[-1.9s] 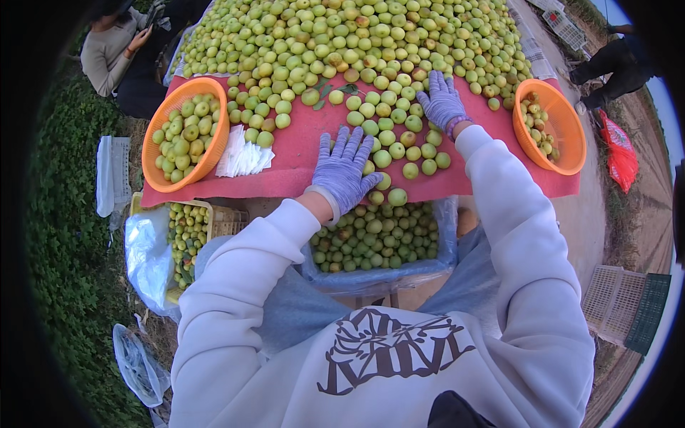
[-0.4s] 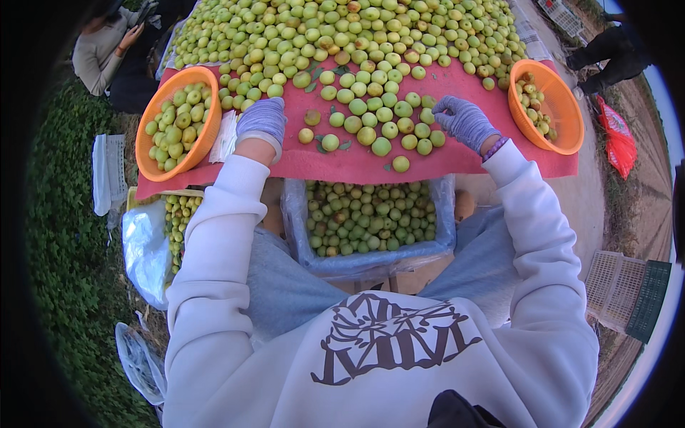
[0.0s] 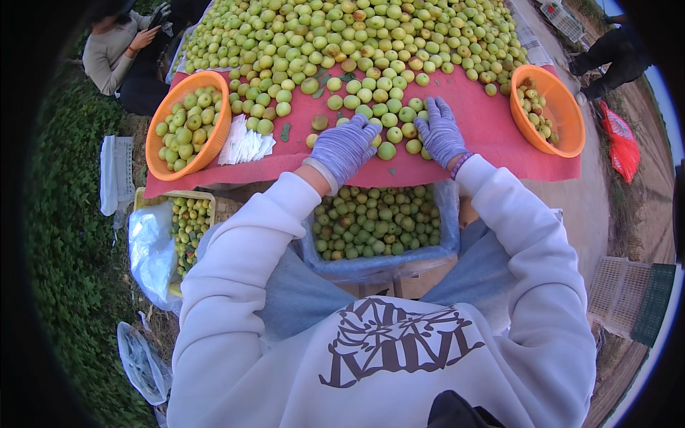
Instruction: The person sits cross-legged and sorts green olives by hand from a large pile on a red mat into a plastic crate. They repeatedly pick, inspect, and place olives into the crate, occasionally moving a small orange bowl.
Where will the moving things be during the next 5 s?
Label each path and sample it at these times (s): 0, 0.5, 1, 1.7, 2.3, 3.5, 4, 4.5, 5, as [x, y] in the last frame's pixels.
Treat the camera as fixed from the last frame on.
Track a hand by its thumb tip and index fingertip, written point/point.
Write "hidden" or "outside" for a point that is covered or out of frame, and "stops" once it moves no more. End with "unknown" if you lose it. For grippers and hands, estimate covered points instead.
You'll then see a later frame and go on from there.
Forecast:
yellow-green round fruit: hidden hidden hidden hidden hidden hidden [385, 90] [398, 81] [360, 165]
left hand: [370, 148]/[374, 129] [313, 92]/[301, 81] [237, 88]/[221, 74] [319, 85]/[333, 89] [206, 106]/[189, 98] [300, 122]/[301, 108] [319, 123]/[321, 111] [326, 85]/[335, 104] [342, 149]/[362, 145]
right hand: [419, 120]/[429, 101] [401, 110]/[398, 105] [379, 107]/[378, 89] [347, 78]/[355, 70] [351, 67]/[365, 45] [345, 108]/[334, 95] [382, 88]/[381, 80] [404, 59]/[384, 77] [347, 174]/[353, 158]

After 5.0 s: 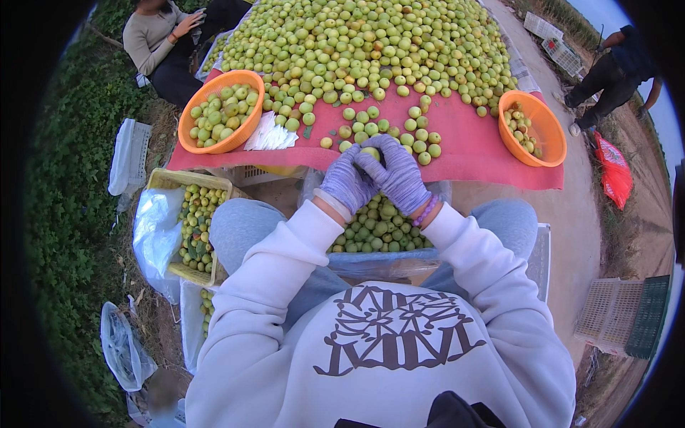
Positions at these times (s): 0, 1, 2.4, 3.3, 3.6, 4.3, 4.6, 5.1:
left hand: [355, 144]/[372, 143] [284, 131]/[284, 115] [388, 143]/[385, 123] [365, 137]/[358, 113] [360, 122]/[349, 101] [362, 126]/[359, 108] [345, 116]/[334, 101] [351, 122]/[347, 109]
right hand: [360, 157]/[364, 148] [408, 124]/[420, 107] [439, 82]/[457, 75] [414, 86]/[411, 82] [352, 102]/[361, 80] [415, 140]/[415, 124] [394, 99]/[399, 97] [399, 87]/[403, 91]

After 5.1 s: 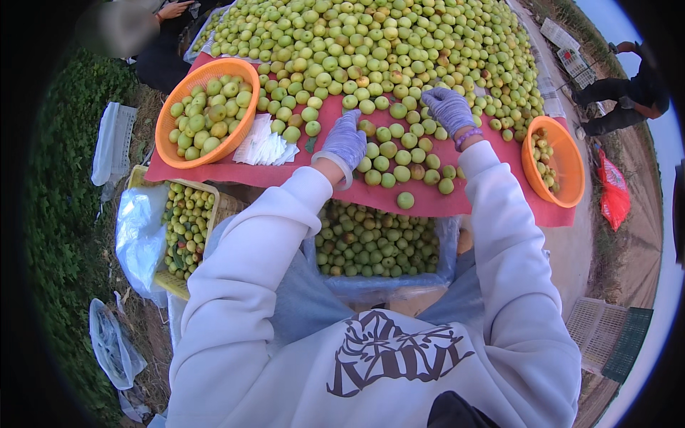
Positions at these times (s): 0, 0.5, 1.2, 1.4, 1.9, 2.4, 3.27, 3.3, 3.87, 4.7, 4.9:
yellow-green fruit with brown patch: hidden hidden hidden hidden hidden hidden [360, 77] [360, 77] [375, 95] [400, 129] [409, 138]
left hand: [362, 132]/[358, 114] [372, 139]/[370, 123] [361, 128]/[351, 106] [369, 131]/[360, 108] [376, 135]/[367, 115] [369, 122]/[359, 110] [328, 95]/[330, 103] [330, 94]/[332, 103] [412, 142]/[415, 152] [386, 127]/[386, 126] [414, 143]/[401, 140]
right hand: [422, 96]/[425, 100] [410, 135]/[408, 128] [376, 101]/[374, 90] [388, 83]/[390, 68] [433, 74]/[435, 77] [385, 90]/[393, 82] [351, 88]/[349, 77] [353, 86]/[353, 75] [404, 161]/[396, 140] [399, 144]/[396, 123] [395, 157]/[394, 133]

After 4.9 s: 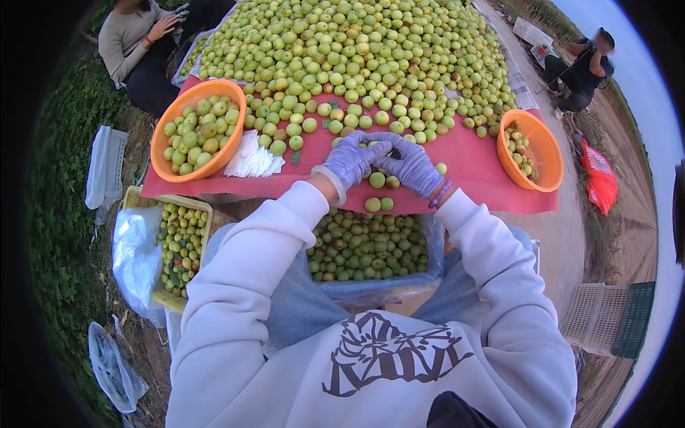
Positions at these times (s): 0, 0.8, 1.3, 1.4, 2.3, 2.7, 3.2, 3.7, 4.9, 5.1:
yellow-green fruit with brown patch: [385, 142] [417, 174] [440, 155] [443, 154] [378, 213] [150, 226] hidden hidden hidden hidden
small green fruit: hidden [364, 146] [335, 125] [338, 133] [374, 245] [162, 236] hidden hidden hidden hidden
large pale green fruit: hidden hidden hidden hidden hidden hidden hidden hidden [403, 171] [375, 183]
left hand: [389, 145]/[378, 145] [376, 156]/[362, 146] [347, 127]/[337, 119] [331, 118]/[320, 115] [356, 201]/[380, 208] [135, 214]/[148, 210] [157, 190]/[165, 182] [338, 158]/[338, 137] [385, 184]/[383, 153] [373, 188]/[384, 167]
right hand: [374, 161]/[371, 139] [412, 150]/[398, 149] [452, 158]/[431, 141] [459, 158]/[440, 138] [373, 224]/[378, 201] [382, 223]/[383, 212] [428, 131]/[437, 116] [383, 152]/[384, 127] [415, 172]/[395, 158] [385, 182]/[371, 177]

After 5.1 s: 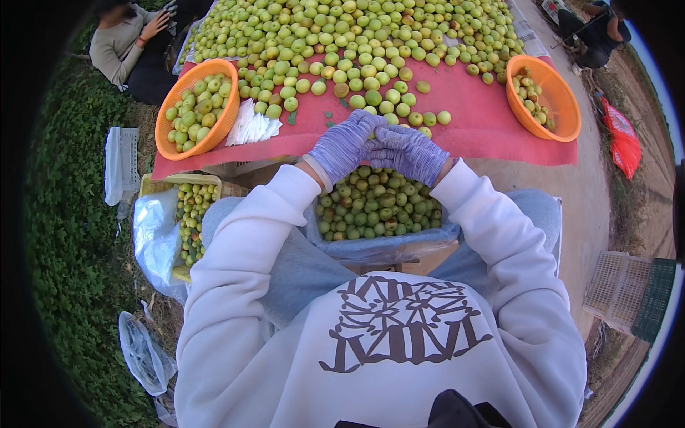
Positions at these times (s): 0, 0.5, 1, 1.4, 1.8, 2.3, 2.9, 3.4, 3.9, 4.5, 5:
left hand: [371, 139]/[380, 117] [205, 105]/[190, 96] [342, 132]/[340, 100] [336, 121]/[333, 93] [363, 129]/[368, 101] [348, 113]/[351, 88] [394, 90]/[393, 81] [316, 124]/[314, 107] [360, 236]/[353, 221] [349, 249]/[345, 232] [376, 226]/[364, 196]
right hand: [381, 132]/[368, 130] [376, 110]/[395, 89] [378, 162]/[373, 144] [392, 217]/[410, 180] [351, 228]/[371, 191] [379, 199]/[374, 180] [381, 287]/[380, 281] [367, 302]/[367, 303] [346, 297]/[351, 292] [394, 233]/[386, 217] [384, 229]/[391, 211]

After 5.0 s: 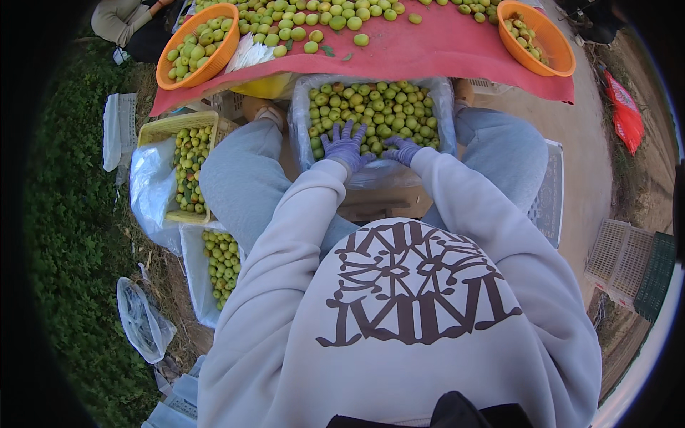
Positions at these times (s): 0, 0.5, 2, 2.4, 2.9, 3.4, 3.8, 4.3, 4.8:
left hand: [372, 154]/[360, 125] [394, 149]/[388, 119] [395, 131]/[393, 102] [402, 152]/[402, 122] [395, 134]/[390, 101] [382, 133]/[380, 105] [365, 162]/[361, 145] [351, 169]/[355, 165] [340, 153]/[321, 126]
right hand: [380, 157]/[388, 142] [401, 143]/[400, 121] [415, 149]/[421, 137] [417, 140]/[423, 125] [412, 105]/[414, 96] [415, 144]/[416, 124] [408, 130]/[412, 116] [409, 165]/[405, 164] [389, 150]/[406, 141]

